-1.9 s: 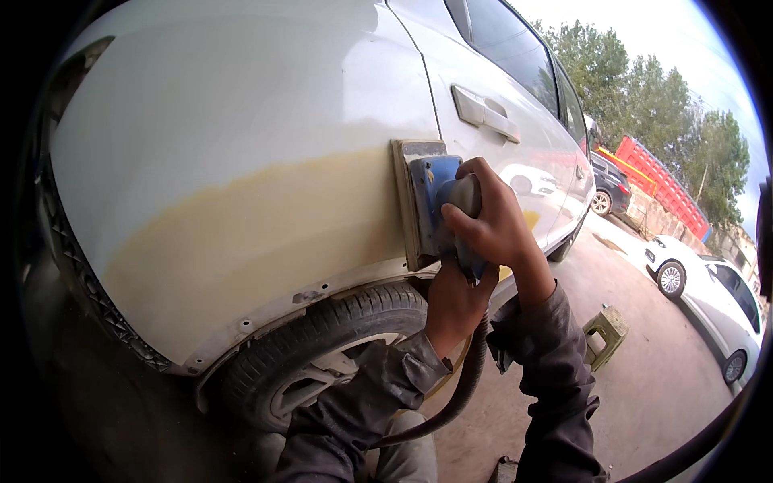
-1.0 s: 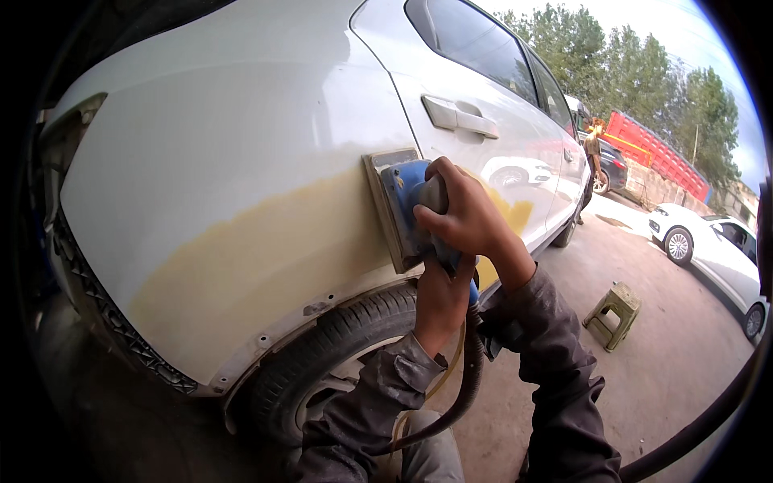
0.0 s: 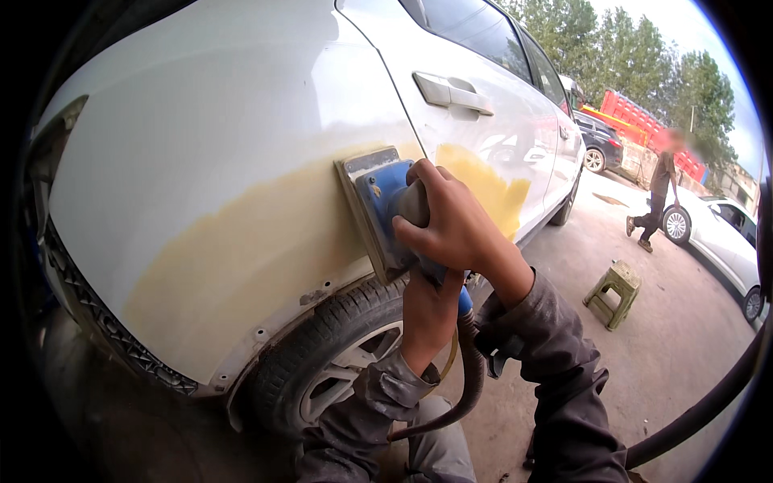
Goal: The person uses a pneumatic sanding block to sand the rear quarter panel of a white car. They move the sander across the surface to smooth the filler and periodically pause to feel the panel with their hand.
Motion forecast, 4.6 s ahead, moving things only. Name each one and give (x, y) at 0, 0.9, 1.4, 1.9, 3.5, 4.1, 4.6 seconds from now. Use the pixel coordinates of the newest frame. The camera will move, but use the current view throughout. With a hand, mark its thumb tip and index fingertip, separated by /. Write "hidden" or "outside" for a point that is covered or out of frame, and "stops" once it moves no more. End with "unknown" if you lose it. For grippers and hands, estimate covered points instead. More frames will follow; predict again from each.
blue pneumatic sander with hose: (391, 217) (374, 223) (391, 206) (352, 210) (320, 224) (230, 267) (382, 216)
left hand: (458, 258)/(447, 253) (449, 264)/(436, 264) (454, 249)/(439, 257) (417, 261)/(406, 258) (377, 294)/(362, 278) (255, 366)/(251, 326) (438, 272)/(416, 278)
right hand: (402, 221)/(417, 181) (386, 225)/(401, 183) (398, 203)/(418, 170) (356, 221)/(379, 179) (317, 244)/(344, 198) (208, 317)/(208, 266) (385, 206)/(405, 181)

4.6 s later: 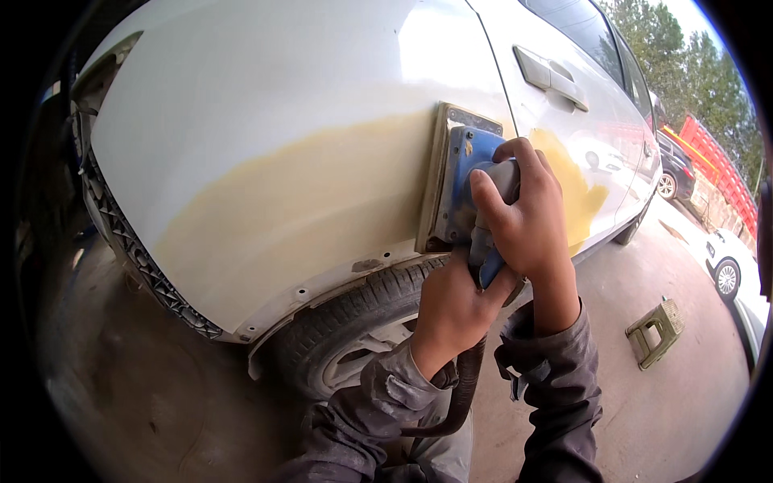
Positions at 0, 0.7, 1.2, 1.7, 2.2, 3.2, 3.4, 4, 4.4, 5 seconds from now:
blue pneumatic sander with hose: (469, 191) (210, 297) (196, 295) (189, 304) (205, 308) (195, 302) (181, 272) (205, 289) (216, 271) (240, 290)
left hand: (515, 267)/(488, 267) (251, 367)/(247, 337) (224, 373)/(224, 336) (221, 377)/(221, 340) (242, 384)/(252, 357) (228, 374)/(237, 339) (217, 349)/(243, 328) (235, 367)/(259, 346) (250, 364)/(265, 329) (222, 369)/(229, 334)
right hand: (476, 179)/(501, 157) (179, 356)/(176, 341) (168, 340)/(168, 335) (167, 340)/(161, 336) (184, 346)/(175, 343) (176, 332)/(167, 328) (152, 292)/(146, 286) (181, 318)/(171, 315) (192, 303)/(181, 298) (184, 321)/(184, 316)

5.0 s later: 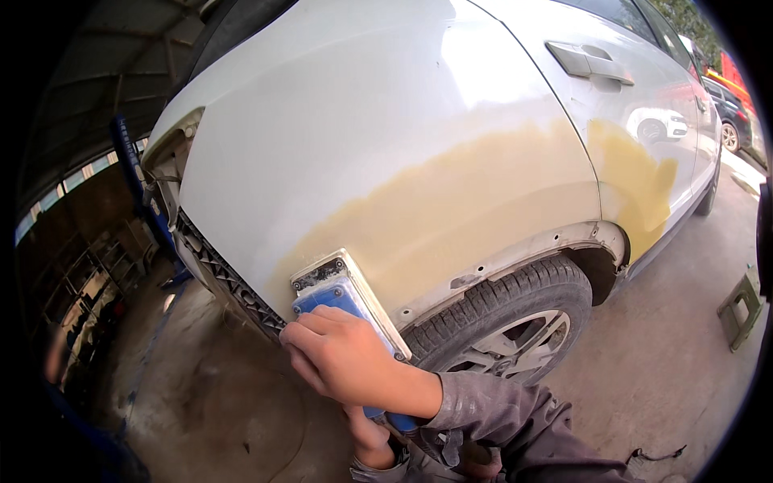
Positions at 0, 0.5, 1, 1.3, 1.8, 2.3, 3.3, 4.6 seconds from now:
blue pneumatic sander with hose: (345, 319) (352, 275) (360, 257) (380, 284) (404, 272) (425, 261) (417, 258) (467, 258)
left hand: (329, 390)/(336, 359) (369, 359)/(377, 332) (379, 339)/(406, 330) (414, 354)/(434, 347) (461, 321)/(470, 319) (474, 328)/(480, 324) (402, 331)/(409, 310) (486, 331)/(499, 334)
right hand: (296, 349)/(296, 344) (314, 313)/(313, 304) (329, 266)/(316, 262) (356, 290)/(348, 288) (390, 241)/(380, 243) (402, 249)/(392, 250) (371, 278)/(376, 276) (453, 256)/(446, 253)

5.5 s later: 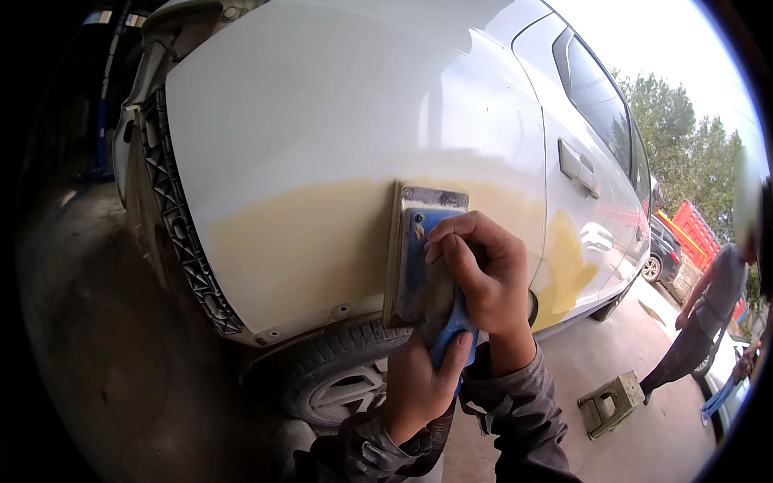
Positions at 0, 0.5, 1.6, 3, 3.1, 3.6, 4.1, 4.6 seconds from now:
blue pneumatic sander with hose: (430, 268) (430, 242) (385, 267) (491, 270) (483, 268) (523, 254) (542, 249) (547, 262)
left hand: (471, 334)/(451, 332) (474, 306)/(456, 313) (411, 344)/(407, 340) (514, 330)/(489, 330) (495, 331)/(478, 336) (536, 301)/(515, 308) (564, 294)/(540, 300) (567, 306)/(543, 310)
right hand: (445, 241)/(434, 238) (442, 198)/(430, 199) (387, 248)/(373, 248) (509, 251)/(498, 249) (502, 246)/(491, 244) (544, 226)/(534, 225) (565, 225)/(556, 226) (572, 239)/(564, 240)

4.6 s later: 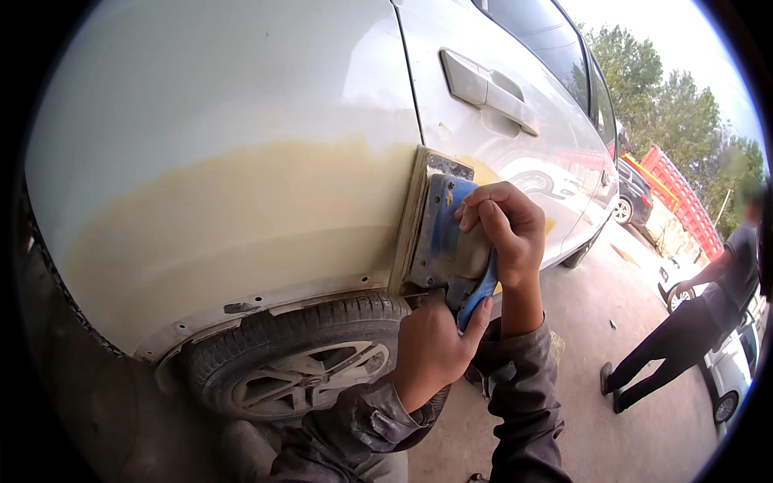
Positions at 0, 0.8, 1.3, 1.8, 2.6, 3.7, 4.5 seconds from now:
blue pneumatic sander with hose: (444, 239) (439, 246) (379, 251) (400, 255) (152, 284) (90, 309) (304, 259)
left hand: (485, 302)/(454, 304) (467, 309)/(433, 307) (413, 323)/(384, 321) (440, 325)/(403, 328) (187, 378)/(229, 358) (107, 388)/(150, 362) (338, 323)/(343, 323)
right hand: (481, 203)/(466, 205) (482, 212)/(465, 212) (417, 214)/(403, 214) (446, 215)/(430, 217) (114, 300)/(111, 291) (70, 336)/(66, 329) (279, 197)/(280, 200)

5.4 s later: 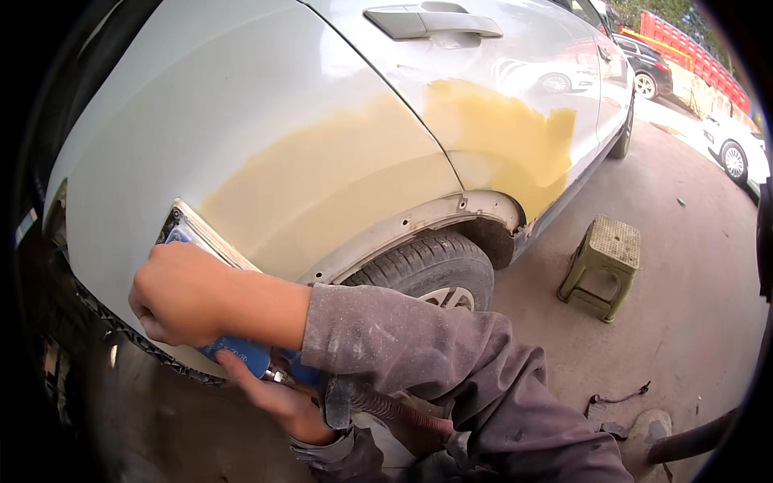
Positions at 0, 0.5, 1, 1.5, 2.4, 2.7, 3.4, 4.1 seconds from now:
blue pneumatic sander with hose: (215, 284) (420, 174) (343, 198) (198, 332) (193, 347) (192, 364) (190, 358) (176, 361)
left hand: (214, 351)/(236, 315) (469, 210)/(457, 236) (409, 249)/(400, 258) (213, 400)/(220, 362) (226, 414)/(235, 381) (222, 424)/(220, 395) (228, 420)/(233, 389) (198, 417)/(199, 387)
right hand: (162, 312)/(164, 315) (405, 121)/(394, 129) (328, 151)/(323, 163) (165, 369)/(169, 365) (172, 385)/(170, 379) (170, 403)/(172, 395) (170, 396)/(171, 390) (159, 395)/(160, 391)

